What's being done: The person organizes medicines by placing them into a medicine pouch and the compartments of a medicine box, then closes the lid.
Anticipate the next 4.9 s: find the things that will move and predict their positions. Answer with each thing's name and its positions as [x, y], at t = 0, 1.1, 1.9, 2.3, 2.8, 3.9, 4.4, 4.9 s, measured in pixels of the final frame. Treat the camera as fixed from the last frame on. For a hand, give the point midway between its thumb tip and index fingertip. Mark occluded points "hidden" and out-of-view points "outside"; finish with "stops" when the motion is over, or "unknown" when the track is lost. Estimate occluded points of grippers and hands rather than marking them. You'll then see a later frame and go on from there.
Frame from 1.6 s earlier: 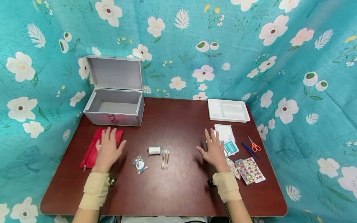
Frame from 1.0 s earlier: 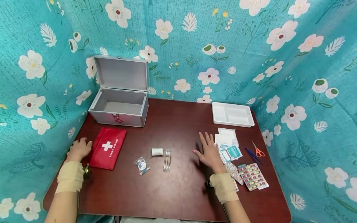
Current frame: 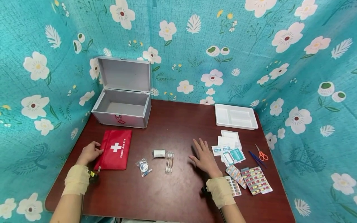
red first aid pouch: [115, 150] [121, 146] [122, 145] stops
white gauze roll: [160, 154] [160, 154] [158, 145] [150, 138] [132, 134] [132, 140] [130, 142] hidden
left hand: [103, 150] [119, 143] [122, 144] stops
right hand: [194, 148] [169, 150] [159, 144] [152, 135] [134, 131] [135, 138] [134, 138] [135, 142]

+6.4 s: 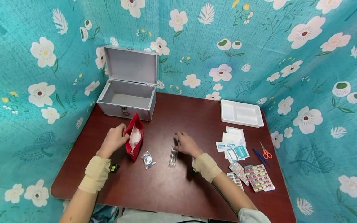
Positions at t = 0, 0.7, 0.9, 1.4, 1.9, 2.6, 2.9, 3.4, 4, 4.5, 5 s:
clear packet of cotton swabs: [173, 157] [174, 155] [174, 153] [174, 151] [173, 149] [170, 147] [166, 140] [157, 131] [142, 130] [137, 132] [133, 135]
right hand: [176, 141] [178, 153] [178, 151] [179, 149] [179, 150] [177, 147] [172, 138] [161, 130] [147, 129] [142, 129] [144, 129]

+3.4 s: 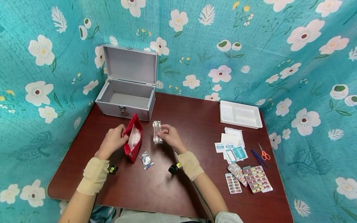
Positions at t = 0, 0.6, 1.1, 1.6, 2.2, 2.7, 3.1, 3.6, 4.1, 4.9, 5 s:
clear packet of cotton swabs: [157, 132] [143, 130] [137, 132] [134, 135] hidden hidden hidden hidden hidden hidden hidden
tape roll in clear wrapper: [147, 160] [147, 160] [147, 160] [147, 160] [147, 160] [147, 160] [149, 159] [152, 156] [154, 152] [146, 132] [144, 131]
right hand: [161, 131] [146, 129] [141, 129] [143, 129] [149, 146] [149, 157] [150, 158] [153, 154] [155, 151] [150, 131] [148, 129]

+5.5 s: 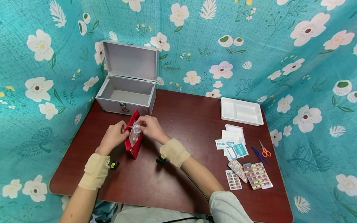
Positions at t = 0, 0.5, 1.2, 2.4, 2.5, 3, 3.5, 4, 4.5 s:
red first aid pouch: [134, 134] [134, 135] [133, 136] [138, 132] [137, 132] [140, 130] [138, 130] [139, 131] [139, 133]
tape roll in clear wrapper: [137, 129] [134, 134] [132, 140] hidden hidden hidden hidden hidden hidden
left hand: [128, 131] [128, 131] [127, 131] [133, 141] [132, 142] [134, 145] [130, 145] stops
right hand: [140, 126] [136, 132] [138, 138] [137, 155] [136, 154] [136, 152] [135, 149] [133, 148] [137, 143]

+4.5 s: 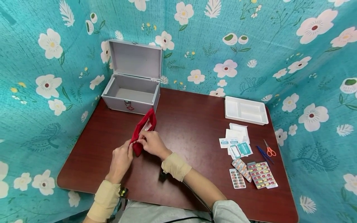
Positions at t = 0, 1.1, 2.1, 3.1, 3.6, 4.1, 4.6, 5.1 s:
red first aid pouch: [144, 130] [143, 135] [141, 115] [133, 88] [133, 92] [137, 98] stops
left hand: [135, 143] [127, 142] [126, 119] [121, 80] [124, 86] [129, 89] [158, 88] [215, 105]
right hand: [142, 140] [160, 119] [163, 109] [152, 83] [150, 94] [151, 94] [180, 93] [243, 104]

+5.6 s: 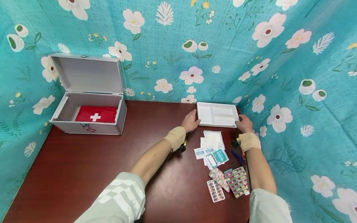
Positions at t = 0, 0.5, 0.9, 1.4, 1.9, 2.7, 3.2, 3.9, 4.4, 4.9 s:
white compartment tray: [218, 115] [216, 115] [195, 113] [169, 125] [160, 144] stops
teal and white packet: [216, 159] [216, 159] [216, 159] [216, 159] [216, 159] [216, 155] [219, 153] [216, 145] [172, 138] [144, 142]
left hand: [200, 114] [200, 117] [178, 117] [150, 130] [137, 148] [136, 151] stops
right hand: [242, 119] [240, 120] [220, 116] [195, 129] [187, 149] [223, 153] [225, 151] [223, 144] [178, 134] [147, 138]

